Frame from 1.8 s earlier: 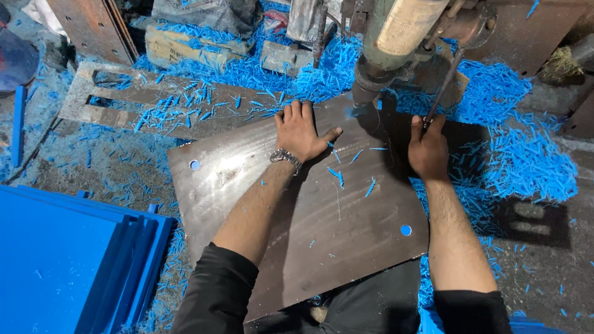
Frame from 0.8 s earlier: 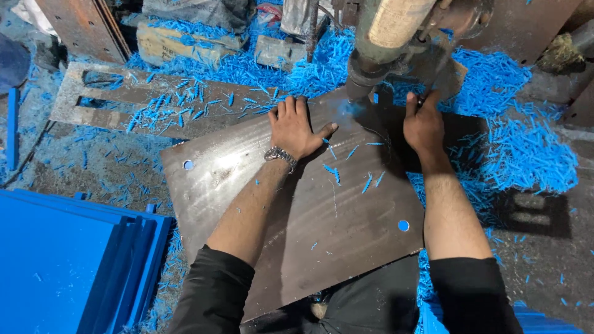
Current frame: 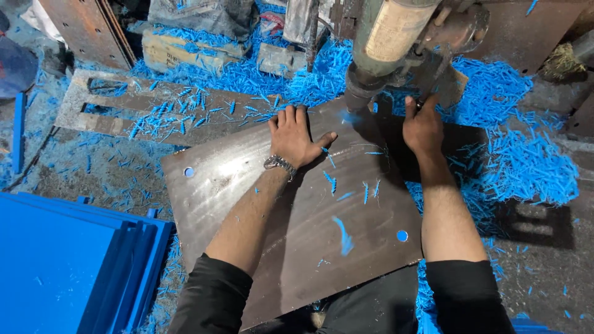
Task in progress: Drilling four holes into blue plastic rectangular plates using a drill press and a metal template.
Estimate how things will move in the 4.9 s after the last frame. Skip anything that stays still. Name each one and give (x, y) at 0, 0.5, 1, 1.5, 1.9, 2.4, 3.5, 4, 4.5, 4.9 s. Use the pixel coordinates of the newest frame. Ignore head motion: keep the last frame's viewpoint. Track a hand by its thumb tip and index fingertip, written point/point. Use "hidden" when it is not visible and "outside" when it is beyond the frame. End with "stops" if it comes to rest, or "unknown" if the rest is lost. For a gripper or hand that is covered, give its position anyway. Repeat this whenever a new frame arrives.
metal four-hole template with blue plastic plate: (296, 214) (295, 216) (294, 215) (295, 217) (296, 218) (294, 218) (293, 224) (296, 224) (299, 231) (298, 237)
drill press feed handle: (439, 74) (435, 68) (432, 59) (433, 55) (434, 51) (433, 50) (445, 58) (450, 108) (420, 107) (420, 107)
left hand: (333, 138)/(304, 111) (332, 138)/(302, 111) (331, 137)/(300, 110) (332, 139)/(301, 112) (333, 138)/(302, 112) (331, 140)/(301, 113) (334, 142)/(300, 117) (336, 143)/(302, 119) (345, 156)/(316, 127) (357, 177)/(331, 142)
right hand: (409, 100)/(427, 98) (411, 87)/(433, 83) (409, 77)/(437, 73) (412, 76)/(445, 60) (417, 73)/(450, 57) (418, 66)/(422, 64) (462, 39)/(441, 47) (421, 169)/(429, 174) outside/(581, 9) (366, 161)/(376, 148)

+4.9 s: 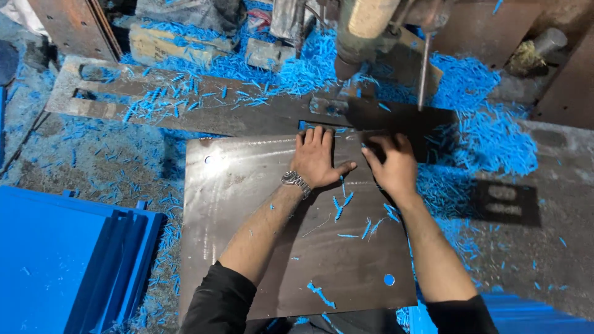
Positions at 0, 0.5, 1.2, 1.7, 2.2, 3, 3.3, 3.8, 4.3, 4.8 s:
metal four-hole template with blue plastic plate: (296, 225) (291, 232) (280, 230) (298, 227) (307, 220) (297, 228) (298, 222) (297, 209) stops
left hand: (354, 167)/(329, 134) (262, 190)/(260, 154) (221, 310)/(199, 283) (244, 320)/(237, 289) (210, 257)/(202, 230) (215, 220)/(198, 204) (215, 212)/(200, 197) (219, 192)/(201, 182) (218, 188)/(203, 179) (219, 184)/(200, 177)
right hand: (363, 152)/(372, 141) (388, 189)/(401, 178) (384, 187)/(398, 168) (377, 160)/(392, 144) (411, 212)/(436, 207) outside/(417, 289) (372, 326)/(413, 285) (371, 311)/(413, 270) (371, 305)/(407, 266) (367, 309)/(413, 267)

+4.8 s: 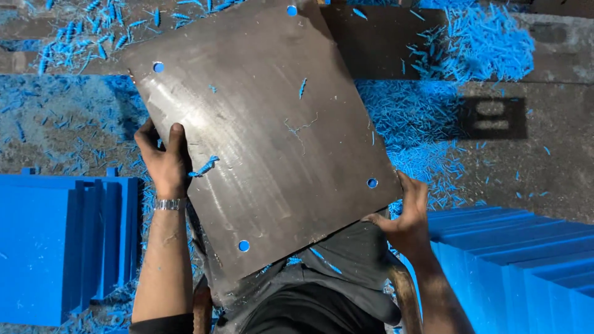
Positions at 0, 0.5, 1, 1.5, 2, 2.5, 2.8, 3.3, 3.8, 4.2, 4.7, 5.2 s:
metal four-hole template with blue plastic plate: (267, 132) (269, 127) (271, 128) (271, 124) (275, 120) (264, 124) (254, 130) (254, 130) (263, 128) stops
left hand: (175, 122)/(151, 119) (182, 126)/(156, 118) (181, 123)/(154, 115) (183, 118)/(158, 110) (185, 109)/(161, 102) (174, 119)/(151, 112) (160, 123)/(134, 121) (160, 124)/(135, 122) (169, 121)/(149, 111) (175, 118)/(153, 109) stops
right hand: (354, 218)/(395, 171) (365, 215)/(396, 170) (367, 211)/(396, 168) (362, 210)/(394, 166) (360, 211)/(398, 167) (355, 207)/(389, 158) (353, 104)/(358, 85) (401, 32)/(427, 14) (371, 208)/(385, 159) (371, 208)/(381, 158) (363, 211)/(379, 161) (367, 211)/(382, 163)

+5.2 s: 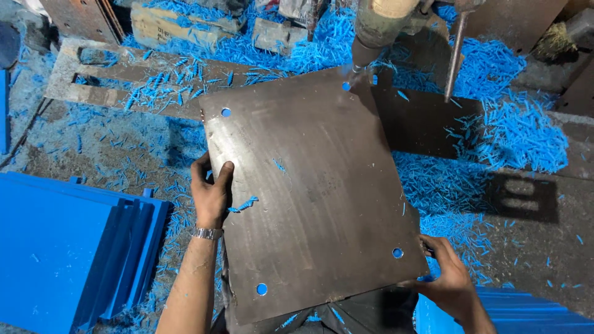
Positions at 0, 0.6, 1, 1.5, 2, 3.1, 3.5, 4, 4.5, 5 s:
drill press feed handle: (456, 58) (456, 58) (456, 58) (456, 58) (501, 16) (468, 59) (469, 59) (461, 59) (451, 59) (448, 60)
left hand: (230, 167)/(211, 155) (229, 167)/(211, 156) (224, 155)/(193, 143) (330, 100)/(303, 68) (335, 97)/(304, 68) (333, 96)/(302, 67) (333, 94)/(303, 64) (333, 92)/(303, 63) (331, 92)/(300, 65) (333, 97)/(303, 66)
right hand: (397, 288)/(416, 239) (401, 287)/(417, 240) (424, 281)/(442, 224) unknown

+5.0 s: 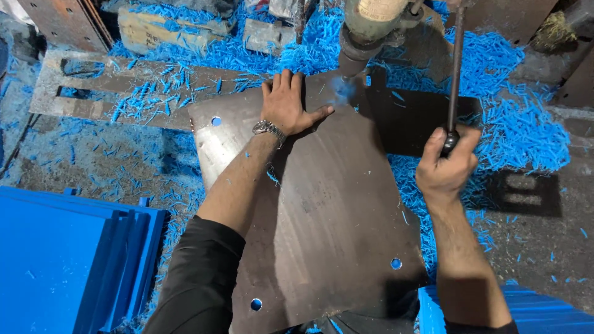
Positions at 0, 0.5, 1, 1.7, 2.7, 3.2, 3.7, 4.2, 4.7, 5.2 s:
drill press feed handle: (456, 76) (450, 79) (444, 79) (440, 76) (433, 71) (432, 67) (432, 59) (434, 53) (431, 45) (429, 42)
right hand: (441, 134)/(449, 132) (432, 132)/(446, 131) (421, 129)/(436, 128) (414, 122)/(436, 118) (411, 112)/(420, 112) (408, 103)/(416, 104) (405, 86)/(415, 89) (405, 78)/(422, 79) (409, 64)/(433, 60) (405, 55)/(433, 51)

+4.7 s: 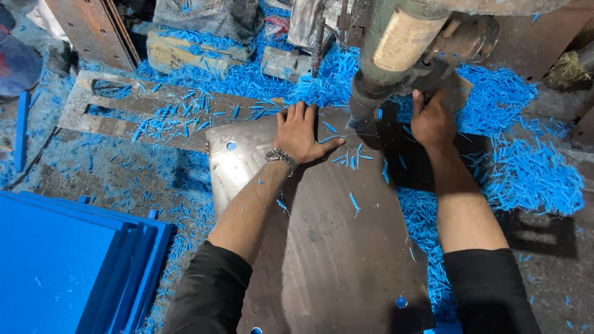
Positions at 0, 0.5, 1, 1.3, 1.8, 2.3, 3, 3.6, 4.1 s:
drill press feed handle: (441, 78) (439, 74) (435, 69) (436, 69) (439, 70) (446, 70) (441, 62) (447, 66) (519, 117)
right hand: (419, 96)/(443, 93) (415, 88)/(442, 84) (422, 82)/(448, 72) (436, 78)/(438, 71) (434, 81)/(444, 63) (450, 61)/(442, 57) (438, 50)/(434, 42) (431, 53)/(428, 46) (583, 196)/(535, 187)

